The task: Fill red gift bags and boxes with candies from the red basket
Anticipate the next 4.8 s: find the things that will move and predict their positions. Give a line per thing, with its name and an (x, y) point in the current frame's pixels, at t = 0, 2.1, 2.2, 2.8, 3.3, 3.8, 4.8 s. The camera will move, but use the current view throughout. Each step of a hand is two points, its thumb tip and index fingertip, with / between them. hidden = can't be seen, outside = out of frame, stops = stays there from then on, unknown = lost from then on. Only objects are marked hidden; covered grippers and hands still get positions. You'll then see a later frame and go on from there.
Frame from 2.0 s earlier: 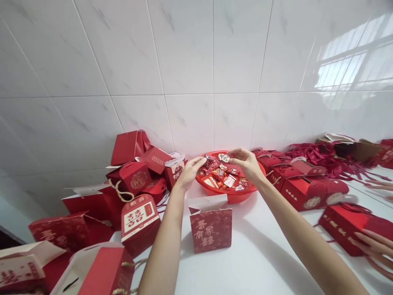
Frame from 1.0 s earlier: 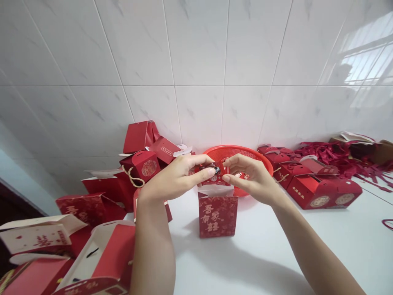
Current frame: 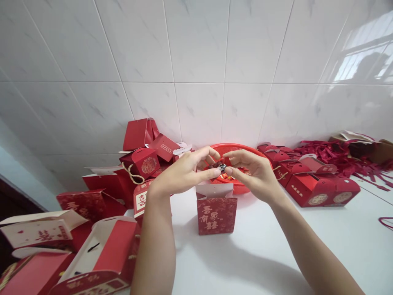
red floral gift bag: (217, 214) hidden (384, 223) stops
red gift box with couple illustration: (183, 153) (183, 153) (183, 153) (188, 162) (194, 180) (194, 181) (208, 196)
left hand: (221, 170)/(222, 165) (217, 175)/(216, 168) (216, 169)/(216, 163) (189, 162)/(191, 155) (197, 136)/(198, 134) (197, 172)/(195, 165) (200, 181)/(199, 179)

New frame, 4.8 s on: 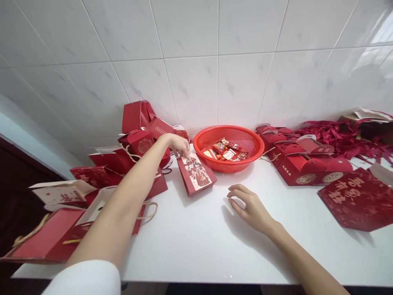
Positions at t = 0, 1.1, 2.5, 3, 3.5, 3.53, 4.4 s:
red gift box with couple illustration: (196, 174) (214, 197) (208, 198) stops
left hand: (189, 161)/(188, 159) (217, 175)/(222, 175) (220, 167)/(223, 165) (225, 170)/(227, 167) (220, 168)/(227, 164) (220, 167)/(226, 163) (216, 154)/(222, 153)
right hand: (231, 199)/(227, 201) (222, 203)/(221, 184) (236, 144)/(234, 145) (228, 164)/(228, 163) (228, 161)/(227, 159) (228, 161)/(227, 159) (239, 149)/(239, 156)

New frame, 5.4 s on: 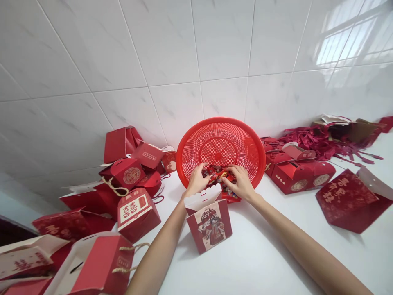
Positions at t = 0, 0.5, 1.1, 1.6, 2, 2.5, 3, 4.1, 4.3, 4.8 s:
red plastic basket: (220, 159) (221, 158) (218, 157) (217, 158) (225, 156) (229, 157) (217, 158) (219, 159) stops
red candy with white pattern: hidden hidden hidden hidden hidden hidden hidden hidden (208, 171) (204, 162)
left hand: (209, 176)/(208, 164) (210, 170)/(207, 163) (207, 174)/(206, 165) (205, 169)/(207, 169) (214, 170)/(216, 167) (212, 176)/(216, 169) (209, 174)/(207, 168) (208, 168)/(206, 165) (210, 173)/(207, 167) (201, 163)/(198, 159)
right hand: (222, 177)/(224, 172) (218, 173)/(218, 171) (225, 163)/(230, 170) (226, 164)/(231, 166) (223, 165)/(228, 167) (223, 169)/(228, 164) (227, 168)/(232, 164) (224, 168)/(227, 164) stops

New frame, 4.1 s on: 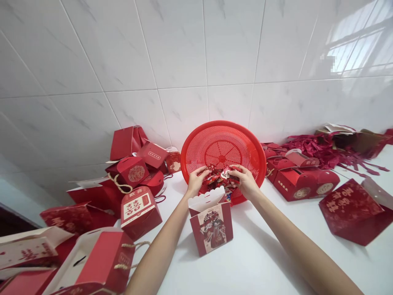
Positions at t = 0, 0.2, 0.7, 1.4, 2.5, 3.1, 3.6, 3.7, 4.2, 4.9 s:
red plastic basket: (223, 161) (226, 162) (225, 162) (230, 162) (230, 162) (230, 162) (230, 162) (230, 162) (230, 162) (234, 167)
red candy with white pattern: hidden (211, 173) (208, 164) (221, 168) (213, 194) hidden hidden hidden hidden hidden
shiny red and silver candies: (226, 173) (227, 172) (226, 172) (232, 170) (233, 183) (225, 184) (219, 188) hidden hidden hidden
left hand: (211, 170)/(209, 168) (213, 175)/(211, 169) (205, 165)/(202, 161) (220, 170)/(217, 165) (209, 198)/(215, 201) (210, 194)/(222, 192) (213, 195)/(216, 197) (212, 195)/(219, 195) (212, 193)/(220, 194) (212, 177)/(216, 174)
right hand: (227, 171)/(231, 168) (228, 169)/(231, 167) (227, 168)/(230, 166) (225, 170)/(226, 169) (220, 186)/(219, 186) (224, 182)/(216, 182) (219, 195)/(211, 189) (219, 192)/(212, 190) (233, 174)/(228, 174) (231, 189)/(226, 187)

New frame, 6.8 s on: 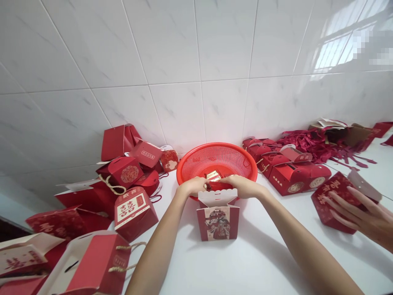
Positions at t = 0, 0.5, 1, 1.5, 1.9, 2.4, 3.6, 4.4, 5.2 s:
orange-red wrapped candy: hidden hidden hidden hidden hidden hidden hidden (212, 173) (210, 185)
dark red candy packet: hidden hidden hidden hidden hidden hidden hidden (224, 168) (236, 161)
left hand: (206, 196)/(210, 193) (207, 197)/(209, 196) (210, 199)/(216, 186) (205, 195)/(213, 192) (214, 174)/(212, 169) (215, 166)/(213, 165) (211, 201)/(210, 198) (217, 177)/(211, 169) (207, 187)/(206, 190)
right hand: (229, 195)/(216, 190) (231, 169)/(224, 166) (226, 175)/(226, 171) (225, 176)/(222, 171) (222, 169)/(220, 165) (217, 174)/(217, 169) (219, 180)/(225, 182) (220, 170)/(220, 170) (235, 167)/(234, 166)

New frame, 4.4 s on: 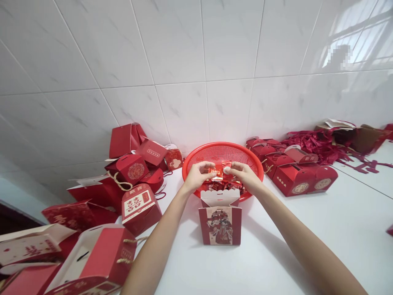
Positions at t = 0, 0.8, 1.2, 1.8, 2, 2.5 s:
orange-red wrapped candy: (216, 171) (214, 183) (220, 199) hidden hidden hidden
dark red candy packet: (227, 167) (240, 160) (223, 183) (221, 181) (218, 187) hidden
left hand: (220, 176)/(215, 168) (211, 185)/(210, 188) (211, 205)/(218, 198) (211, 210)/(218, 198) stops
right hand: (224, 169)/(224, 169) (239, 166)/(238, 165) (229, 190)/(222, 190) (225, 188)/(226, 192) (221, 191)/(217, 190) (227, 197)/(221, 177)

